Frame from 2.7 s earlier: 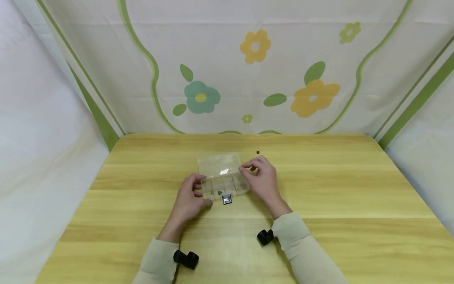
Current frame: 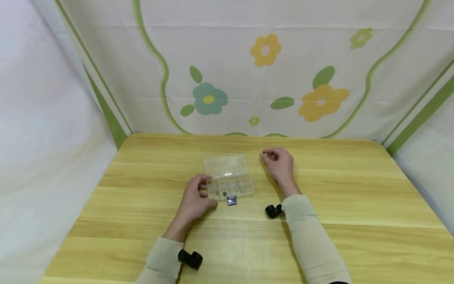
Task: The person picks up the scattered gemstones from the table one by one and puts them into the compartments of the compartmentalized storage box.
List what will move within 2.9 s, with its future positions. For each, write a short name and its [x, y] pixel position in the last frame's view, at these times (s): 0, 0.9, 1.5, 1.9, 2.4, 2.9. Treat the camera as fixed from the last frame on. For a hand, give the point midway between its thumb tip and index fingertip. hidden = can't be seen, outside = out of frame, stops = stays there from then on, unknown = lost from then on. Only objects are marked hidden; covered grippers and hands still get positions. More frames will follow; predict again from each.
small dark gemstone: [261, 154] [256, 156] [232, 166] [222, 172] [215, 183] [214, 186]
right hand: [262, 154] [256, 157] [233, 167] [222, 174] [214, 185] [213, 188]

